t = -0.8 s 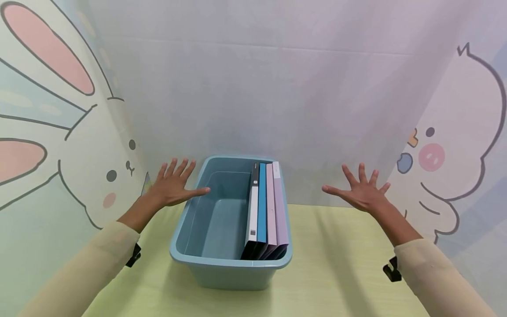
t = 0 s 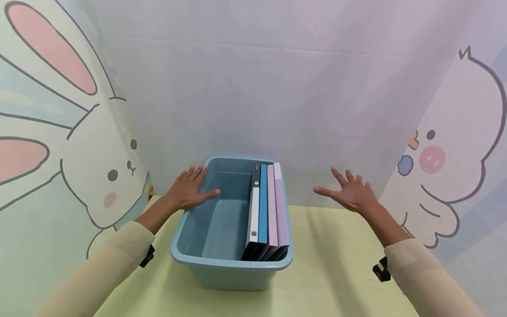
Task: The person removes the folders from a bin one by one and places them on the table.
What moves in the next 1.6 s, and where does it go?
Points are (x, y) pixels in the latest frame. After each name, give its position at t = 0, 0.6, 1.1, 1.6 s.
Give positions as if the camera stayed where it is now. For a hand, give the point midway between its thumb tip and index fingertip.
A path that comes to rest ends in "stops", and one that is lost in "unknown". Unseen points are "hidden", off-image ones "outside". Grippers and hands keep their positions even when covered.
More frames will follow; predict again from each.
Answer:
right hand: (329, 179) (312, 182) (303, 182) (292, 183)

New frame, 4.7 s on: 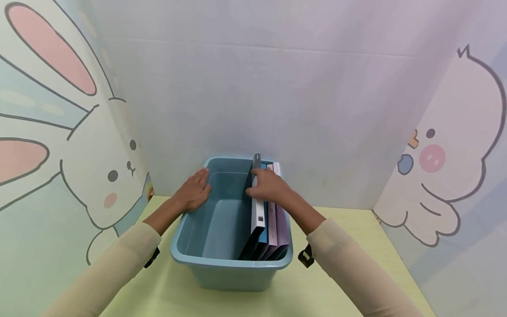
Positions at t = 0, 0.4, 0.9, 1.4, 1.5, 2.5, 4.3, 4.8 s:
black folder with white label: (255, 208) (254, 203) (257, 197) (261, 195) (262, 195) (289, 190) hidden (332, 231)
right hand: (250, 181) (260, 172) (277, 167) (289, 168) (291, 169) (325, 171) unknown

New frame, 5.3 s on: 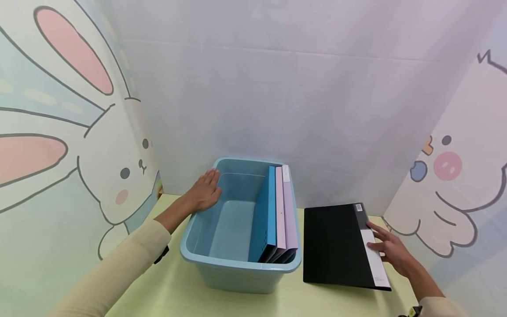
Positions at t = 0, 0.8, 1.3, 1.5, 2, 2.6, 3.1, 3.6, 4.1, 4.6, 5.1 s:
black folder with white label: (341, 244) (346, 250) (345, 251) (345, 252) (346, 252) (364, 260) (372, 258) (371, 259) (367, 260) (368, 253) (368, 253)
right hand: (373, 236) (374, 251) (366, 251) (347, 250) (324, 265) (338, 265) (348, 265) (354, 265) (354, 266) (354, 264) (347, 233)

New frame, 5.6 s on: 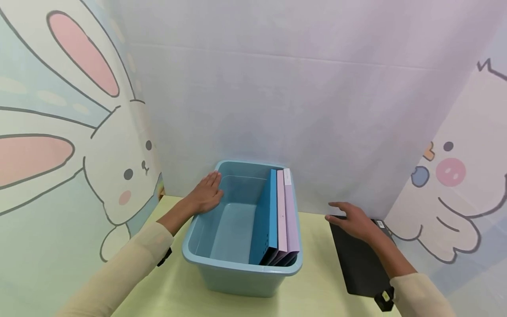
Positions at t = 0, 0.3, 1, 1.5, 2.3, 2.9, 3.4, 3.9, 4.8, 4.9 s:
right hand: (330, 214) (322, 204) (298, 193) (281, 195) (268, 195) (257, 194) (254, 195) (253, 201) (262, 198) (263, 196)

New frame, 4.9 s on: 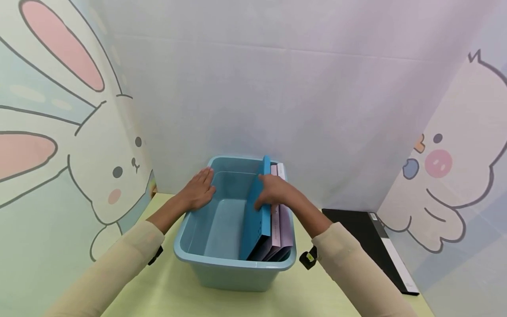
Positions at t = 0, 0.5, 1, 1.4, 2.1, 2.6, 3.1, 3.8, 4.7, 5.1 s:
blue folder: (258, 210) (259, 207) (261, 206) (264, 204) (273, 199) (291, 197) (312, 196) (337, 201) (334, 224) (328, 236)
right hand: (256, 192) (265, 183) (277, 181) (283, 180) (303, 180) (323, 182) (347, 185) (373, 191) (364, 216) (356, 227)

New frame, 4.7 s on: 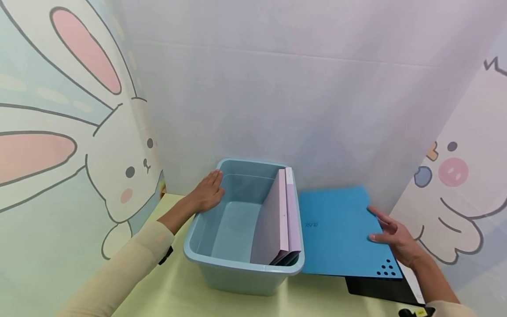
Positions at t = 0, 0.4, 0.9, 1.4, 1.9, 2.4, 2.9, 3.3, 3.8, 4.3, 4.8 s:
blue folder: (343, 231) (336, 243) (335, 249) (337, 252) (337, 251) (337, 251) (337, 251) (338, 251) (348, 253) (356, 254) (360, 254)
right hand: (375, 223) (366, 234) (364, 243) (363, 253) (365, 257) (328, 258) (310, 264) (313, 266) (323, 267) (332, 266) (335, 267)

